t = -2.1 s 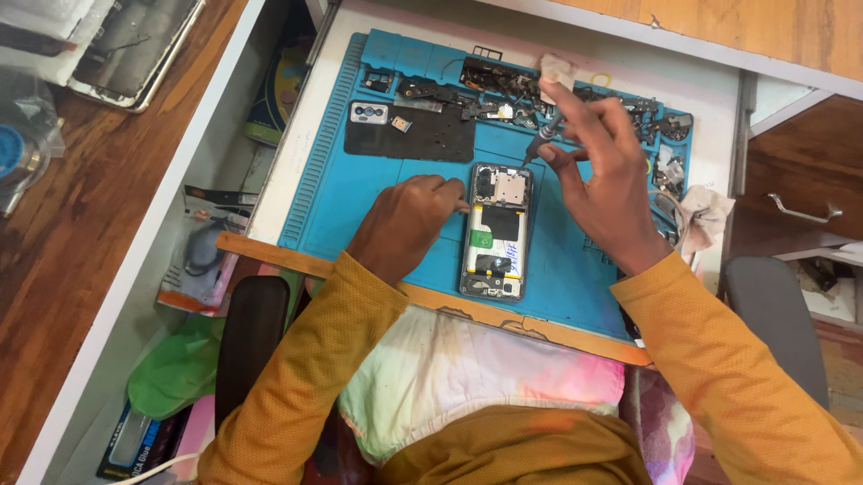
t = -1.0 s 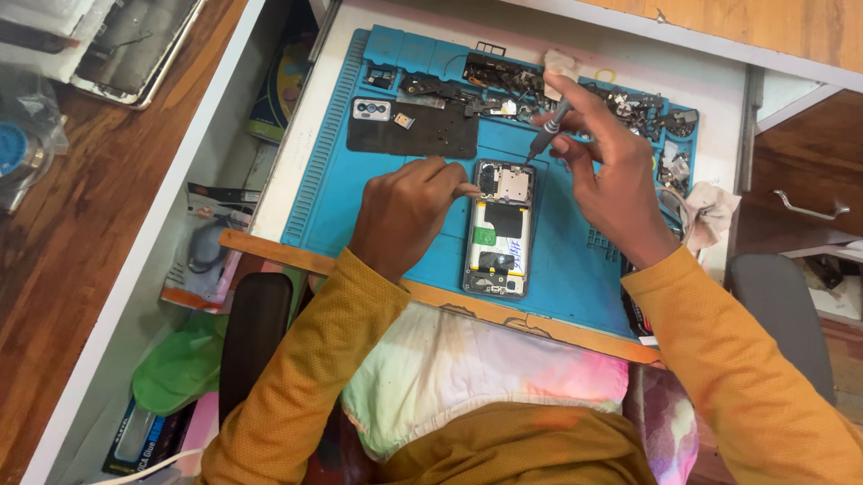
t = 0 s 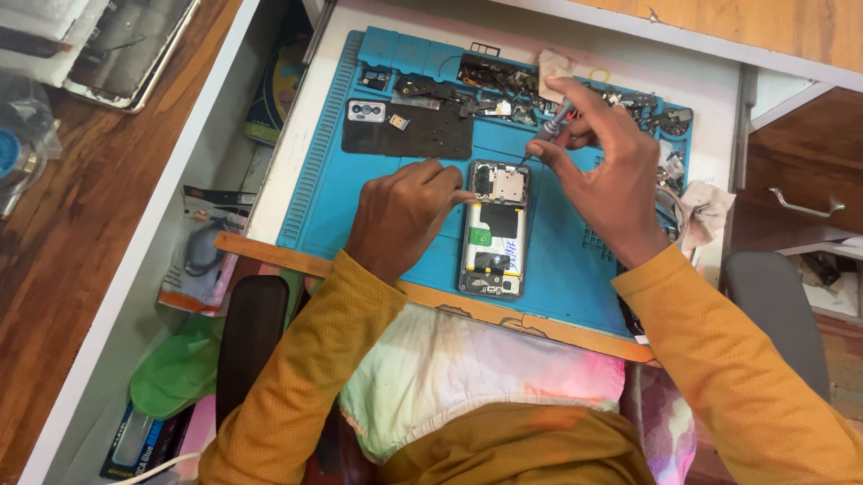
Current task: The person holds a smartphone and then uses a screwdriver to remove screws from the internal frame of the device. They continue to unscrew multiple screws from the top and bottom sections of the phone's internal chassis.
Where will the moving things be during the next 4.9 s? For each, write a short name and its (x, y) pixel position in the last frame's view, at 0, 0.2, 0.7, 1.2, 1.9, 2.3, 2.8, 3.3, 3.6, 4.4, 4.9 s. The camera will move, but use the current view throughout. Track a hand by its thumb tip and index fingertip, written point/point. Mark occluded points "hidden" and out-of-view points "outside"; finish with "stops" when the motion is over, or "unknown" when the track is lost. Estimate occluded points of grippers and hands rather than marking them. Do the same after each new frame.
silver precision screwdriver: (552, 128) (543, 126) (545, 126) (515, 154) (533, 139) (547, 131) (557, 133) (558, 133) (558, 138) (549, 137) (548, 137)
right hand: (533, 139)/(552, 77) (533, 144)/(535, 86) (527, 145)/(539, 78) (494, 180)/(521, 108) (522, 152)/(557, 84) (556, 138)/(568, 99) (568, 130)/(571, 105) (559, 136)/(583, 93) (562, 132)/(574, 104) (547, 133)/(571, 101) (543, 138)/(574, 96)

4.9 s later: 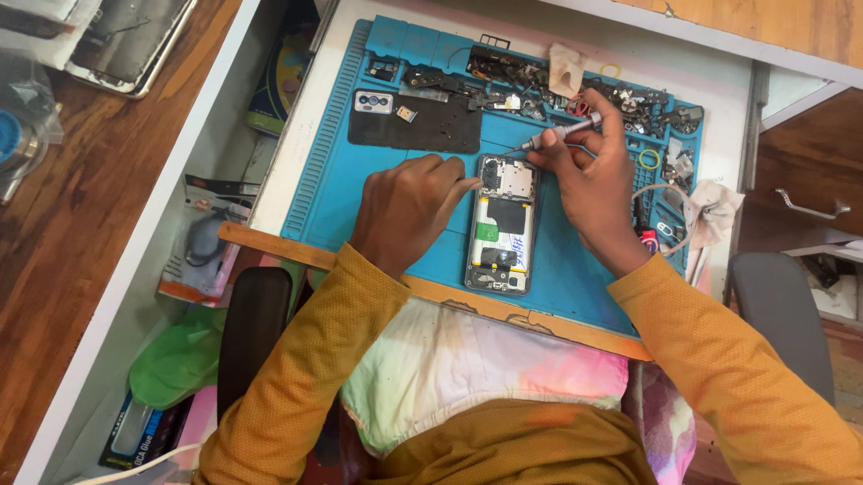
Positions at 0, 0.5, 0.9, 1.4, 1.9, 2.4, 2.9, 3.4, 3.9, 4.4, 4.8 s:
silver precision screwdriver: (556, 133) (555, 134) (555, 132) (555, 133) (555, 133) (550, 131) (533, 142) (511, 142) (508, 132) (511, 132) (518, 128)
right hand: (550, 134)/(583, 92) (548, 138)/(582, 91) (548, 139)/(580, 92) (548, 142)/(581, 91) (547, 141)/(583, 86) (551, 142)/(580, 74) (547, 155)/(534, 90) (531, 146)/(485, 96) (520, 129)/(480, 87) (519, 144)/(480, 96) (526, 145)/(496, 91)

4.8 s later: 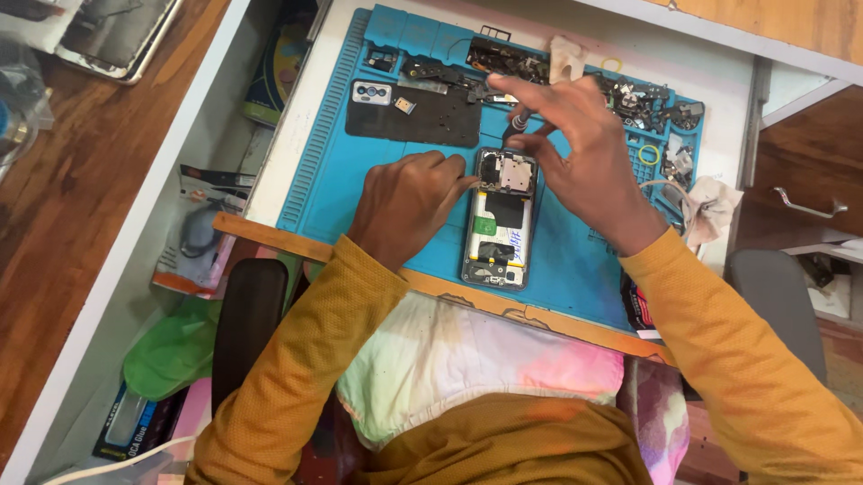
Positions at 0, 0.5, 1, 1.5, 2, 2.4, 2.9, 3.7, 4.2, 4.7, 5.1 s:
silver precision screwdriver: (518, 121) (520, 122) (526, 126) (525, 120) (536, 118) (523, 135) stops
right hand: (526, 139)/(495, 83) (524, 135)/(496, 82) (516, 140)/(506, 85) (530, 129)/(508, 72) (513, 137)/(529, 63) (502, 148)/(540, 74) (503, 146)/(534, 84) (507, 141)/(536, 83) (509, 139)/(541, 81) (506, 142)/(541, 80) (503, 145)/(547, 77)

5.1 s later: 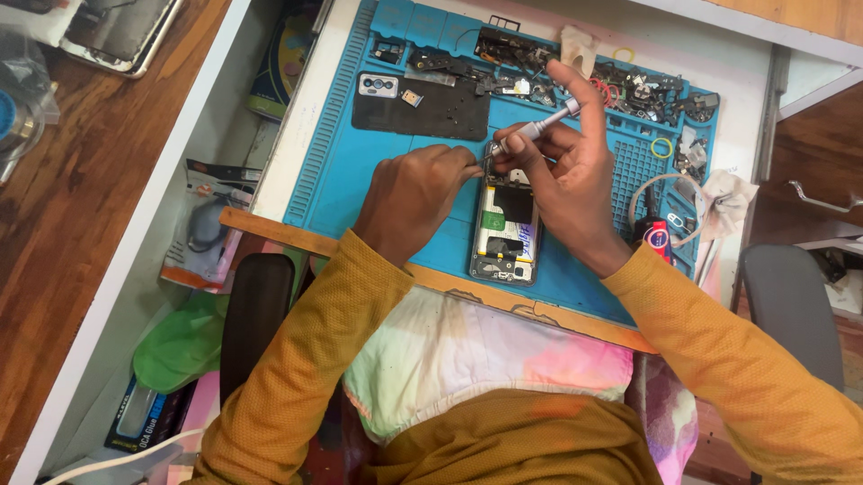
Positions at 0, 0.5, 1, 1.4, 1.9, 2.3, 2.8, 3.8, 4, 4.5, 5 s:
silver precision screwdriver: (534, 129) (539, 125) (550, 119) (552, 113) (546, 110) (544, 112) (537, 116) (516, 114) stops
left hand: (477, 172)/(460, 170) (478, 172)/(455, 170) (482, 182)/(451, 176) (482, 186)/(450, 179) (481, 193)/(452, 180) (481, 193)/(452, 181) (482, 190)/(450, 182) (481, 192)/(453, 182) (480, 189)/(454, 182) (481, 188)/(454, 182) (437, 180)/(463, 162)
right hand: (512, 138)/(558, 68) (521, 135)/(567, 65) (530, 119)/(576, 59) (530, 112)/(577, 51) (523, 113)/(565, 50) (524, 117)/(557, 53) (514, 127)/(543, 63) (526, 129)/(505, 62) (511, 132)/(506, 59) (537, 123)/(510, 54) (531, 134)/(516, 63)

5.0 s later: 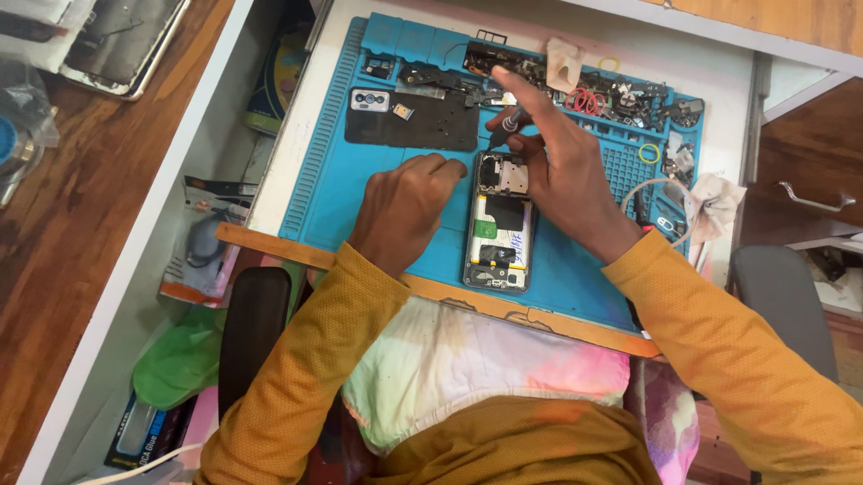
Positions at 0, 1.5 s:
left hand: (431, 190)/(456, 172) (453, 178)/(456, 169)
right hand: (521, 144)/(502, 75) (503, 142)/(525, 70)

